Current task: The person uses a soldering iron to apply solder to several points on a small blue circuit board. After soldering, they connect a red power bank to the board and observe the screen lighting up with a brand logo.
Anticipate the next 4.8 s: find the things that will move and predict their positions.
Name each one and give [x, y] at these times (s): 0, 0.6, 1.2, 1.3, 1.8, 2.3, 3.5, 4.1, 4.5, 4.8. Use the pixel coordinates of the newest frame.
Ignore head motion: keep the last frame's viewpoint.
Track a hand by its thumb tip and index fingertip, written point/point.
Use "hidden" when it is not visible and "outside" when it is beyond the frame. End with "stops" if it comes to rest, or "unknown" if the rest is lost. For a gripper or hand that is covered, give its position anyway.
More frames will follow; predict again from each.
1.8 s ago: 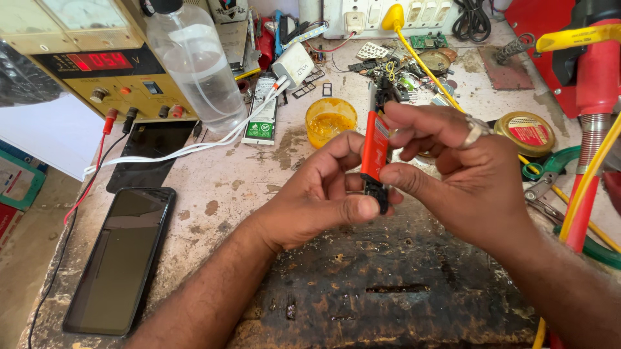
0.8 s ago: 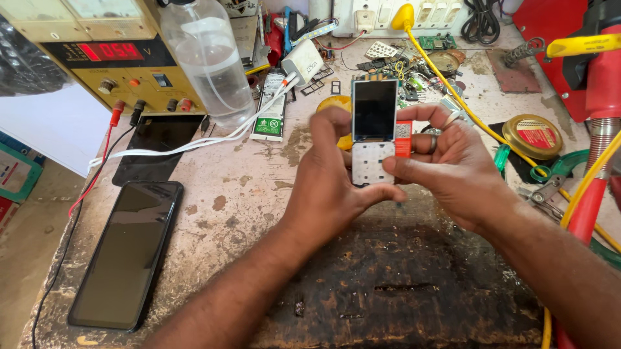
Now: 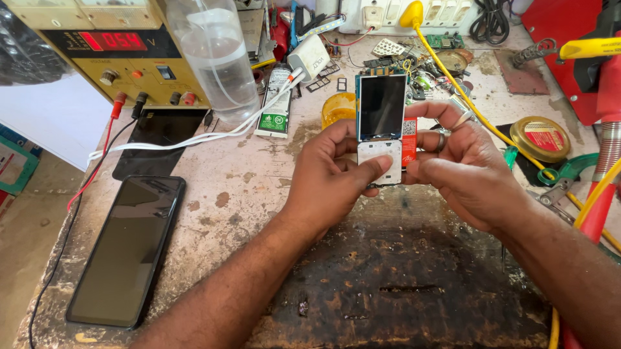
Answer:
right hand: [418, 164]/[411, 117] [406, 156]/[411, 117] [400, 160]/[407, 123] [399, 159]/[405, 123] [400, 161]/[405, 124] [398, 161]/[403, 125] [398, 164]/[403, 124] [397, 149]/[407, 112] stops

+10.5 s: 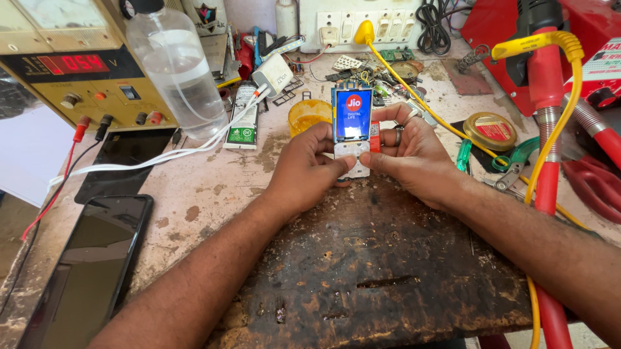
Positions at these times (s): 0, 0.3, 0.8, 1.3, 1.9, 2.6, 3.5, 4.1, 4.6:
right hand: [365, 157]/[371, 120] [366, 159]/[371, 121] [368, 158]/[373, 121] [366, 160]/[372, 122] [365, 160]/[371, 123] [365, 161]/[369, 124] [366, 158]/[360, 118] [423, 102]/[413, 123] [378, 150]/[370, 119]

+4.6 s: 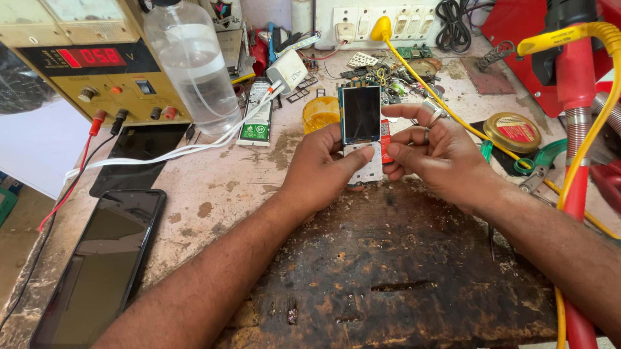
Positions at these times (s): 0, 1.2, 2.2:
phone circuit board with screen and white keypad: [362, 135] [365, 146] [371, 161]
red battery pack: [385, 142] [390, 171] [393, 174]
left hand: [370, 152]/[370, 143] [370, 161]/[360, 134] [375, 170]/[369, 146]
right hand: [391, 150]/[383, 118] [398, 163]/[393, 149] [406, 126]/[401, 119]

